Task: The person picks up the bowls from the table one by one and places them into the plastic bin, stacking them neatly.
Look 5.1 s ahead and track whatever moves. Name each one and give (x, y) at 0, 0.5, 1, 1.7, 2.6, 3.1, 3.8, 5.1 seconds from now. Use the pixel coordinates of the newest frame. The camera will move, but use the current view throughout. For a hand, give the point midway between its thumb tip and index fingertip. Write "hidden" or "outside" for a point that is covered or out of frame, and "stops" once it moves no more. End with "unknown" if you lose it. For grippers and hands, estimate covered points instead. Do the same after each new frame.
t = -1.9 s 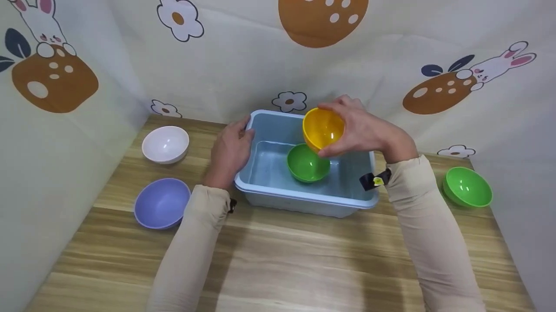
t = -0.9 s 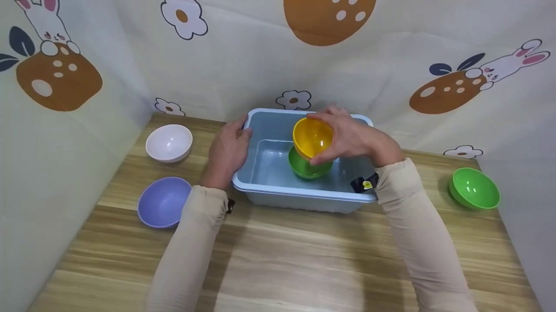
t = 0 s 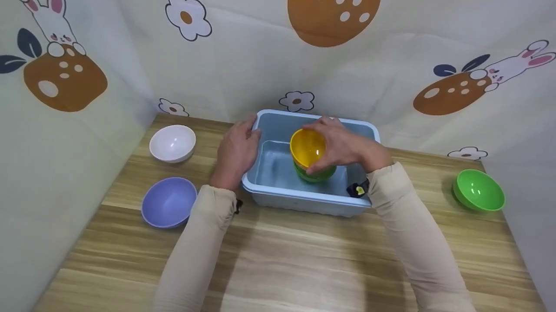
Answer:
yellow plastic bowl: (310, 149) (310, 156) (311, 158) (312, 159) (314, 163) stops
right hand: (300, 153) (300, 161) (302, 162) (304, 163) (308, 166) (308, 157) (323, 137) (403, 130)

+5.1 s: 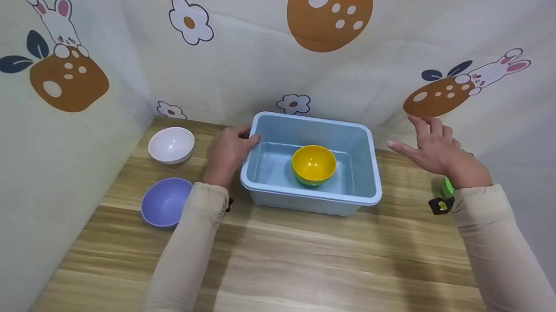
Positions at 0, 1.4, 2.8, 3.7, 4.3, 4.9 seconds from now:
green plastic bowl: (449, 187) (449, 187) (462, 188) (457, 189) (454, 189) (441, 189)
right hand: (395, 131) (439, 155) (458, 186) (454, 189) (452, 186) (435, 186)

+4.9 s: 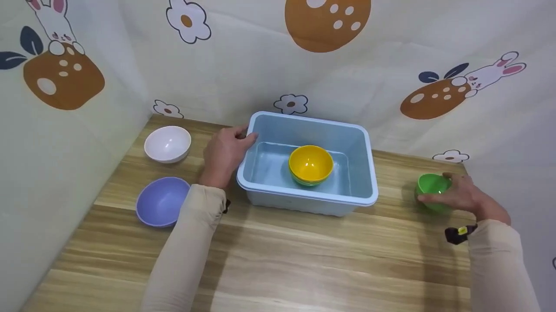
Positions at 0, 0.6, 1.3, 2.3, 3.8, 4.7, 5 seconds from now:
green plastic bowl: (436, 191) (430, 183) (428, 170) (407, 147) (353, 130) (325, 131) (319, 135)
right hand: (431, 187) (422, 181) (418, 169) (397, 146) (343, 133) (315, 137) (309, 140)

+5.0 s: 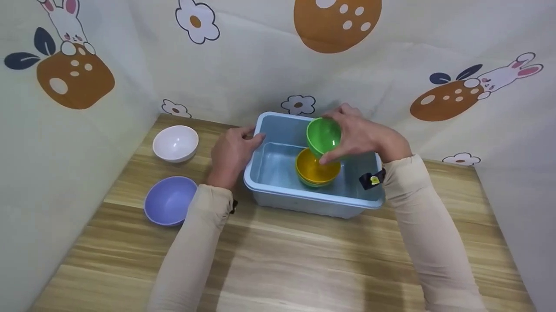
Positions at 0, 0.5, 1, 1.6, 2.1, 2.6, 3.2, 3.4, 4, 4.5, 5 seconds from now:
green plastic bowl: (327, 137) (318, 142) (312, 151) (312, 157) (313, 159) (314, 161) stops
left hand: (256, 134) (256, 134) (255, 134) (256, 134) (256, 133) (256, 132) (255, 133) (255, 134) (258, 133) (253, 130) (238, 128)
right hand: (316, 142) (308, 146) (302, 154) (303, 159) (303, 162) (304, 164) (305, 166) (305, 166) (304, 160) (306, 145) (324, 129)

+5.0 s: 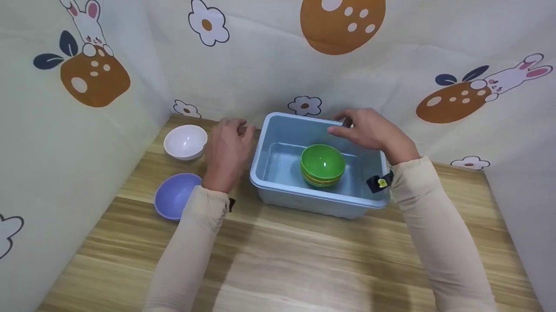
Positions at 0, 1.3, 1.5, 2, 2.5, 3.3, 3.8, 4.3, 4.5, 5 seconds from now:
purple plastic bowl: (181, 197) (181, 197) (181, 197) (185, 194) (185, 193) (186, 193) (184, 189) (197, 189) (198, 184) (203, 167)
left hand: (246, 127) (212, 161) (209, 168) (195, 180) (190, 190) (190, 192) (186, 187) (204, 188) (204, 185) (209, 168)
right hand: (329, 129) (375, 153) stops

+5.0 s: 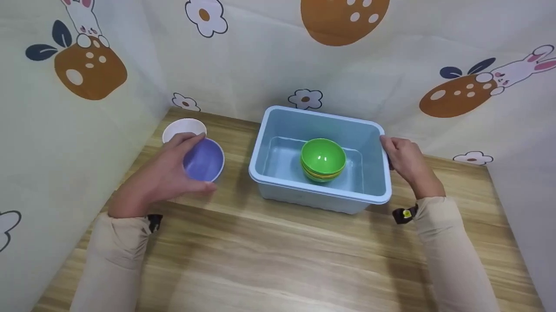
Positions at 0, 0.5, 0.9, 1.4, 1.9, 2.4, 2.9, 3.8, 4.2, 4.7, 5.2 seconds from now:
purple plastic bowl: (202, 161) (216, 141) (231, 133) (261, 124) (282, 118) (301, 107) (327, 115) (347, 130) (345, 136) (341, 140) (336, 143)
left hand: (208, 163) (223, 144) (236, 137) (267, 128) (288, 123) (305, 112) (332, 121) (352, 136) (350, 142) (345, 145) (339, 149)

